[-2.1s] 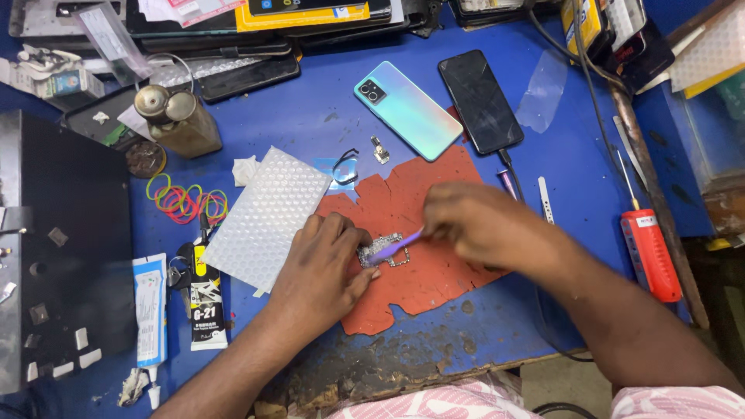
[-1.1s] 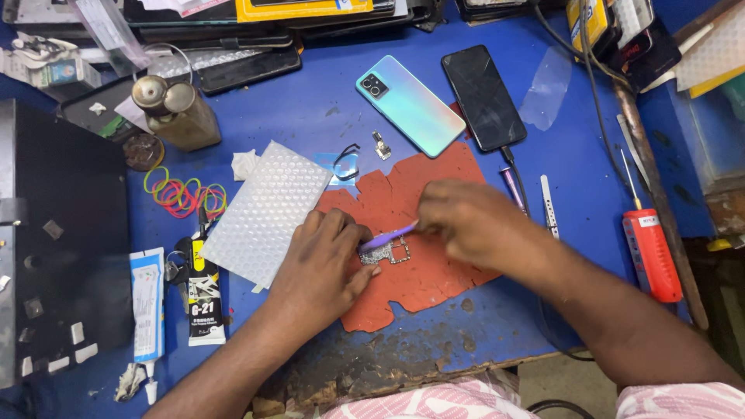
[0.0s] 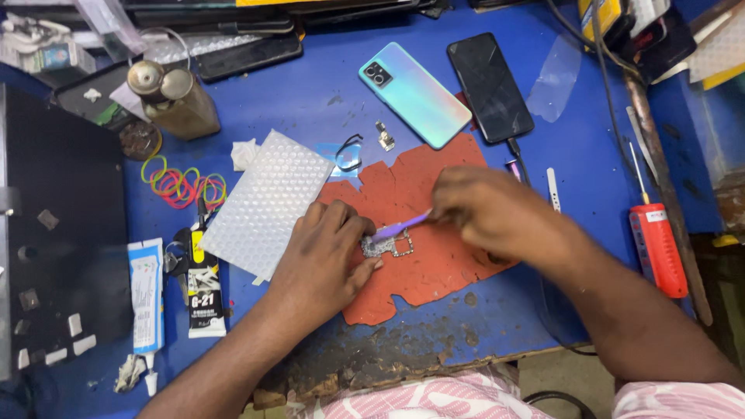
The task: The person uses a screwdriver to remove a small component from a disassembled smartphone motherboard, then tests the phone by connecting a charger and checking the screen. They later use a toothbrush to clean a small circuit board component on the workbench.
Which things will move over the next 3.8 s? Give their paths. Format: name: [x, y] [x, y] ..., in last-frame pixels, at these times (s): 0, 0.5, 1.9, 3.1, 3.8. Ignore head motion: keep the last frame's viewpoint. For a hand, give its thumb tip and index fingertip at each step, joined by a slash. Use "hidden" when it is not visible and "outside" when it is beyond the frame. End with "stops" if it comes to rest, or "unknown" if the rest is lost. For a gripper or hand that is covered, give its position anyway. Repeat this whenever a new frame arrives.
purple toothbrush: [404, 226] [389, 237] [412, 229] [400, 235] [409, 225]
right hand: [456, 226]/[434, 221] [452, 235]/[429, 232] [472, 226]/[445, 223] [457, 230]/[434, 229] [463, 226]/[437, 222]

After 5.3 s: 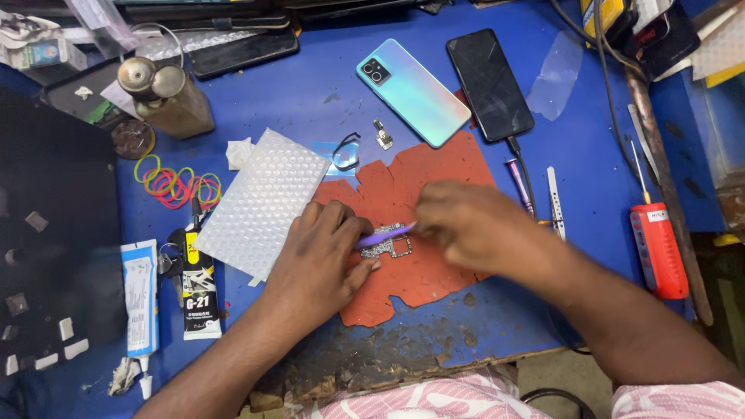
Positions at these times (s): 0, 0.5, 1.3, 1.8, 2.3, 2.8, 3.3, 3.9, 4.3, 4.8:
purple toothbrush: [390, 235] [394, 230] [390, 238] [396, 231] [390, 239] [393, 232] [388, 240] [385, 244] [403, 233] [385, 250]
right hand: [446, 231]/[429, 231] [449, 227]/[430, 225] [450, 236]/[430, 234] [452, 230]/[435, 227] [447, 237]/[426, 235] [445, 231]/[429, 230] [447, 240]/[428, 239] [446, 241]/[426, 241] [455, 229]/[436, 227] [451, 247]/[431, 244]

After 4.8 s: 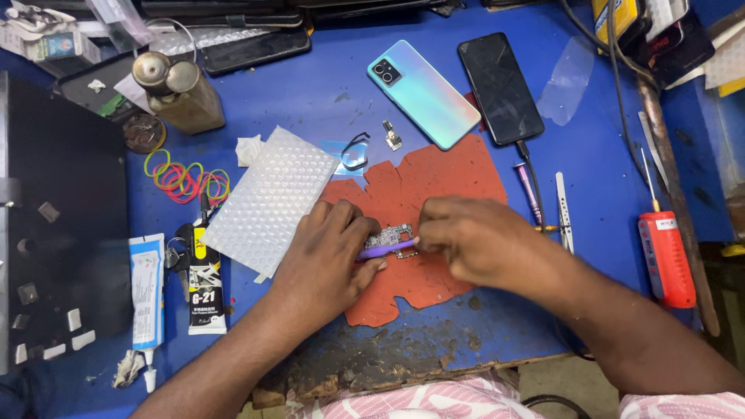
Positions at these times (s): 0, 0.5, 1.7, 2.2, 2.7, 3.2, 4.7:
purple toothbrush: [391, 248] [415, 224] [390, 240] [405, 228] [394, 236] [409, 226] [391, 241]
right hand: [457, 246]/[437, 243] [473, 225]/[446, 223] [445, 235]/[429, 237] [464, 226]/[440, 224] [454, 235]/[434, 233] [467, 224]/[445, 223] [453, 239]/[431, 239]

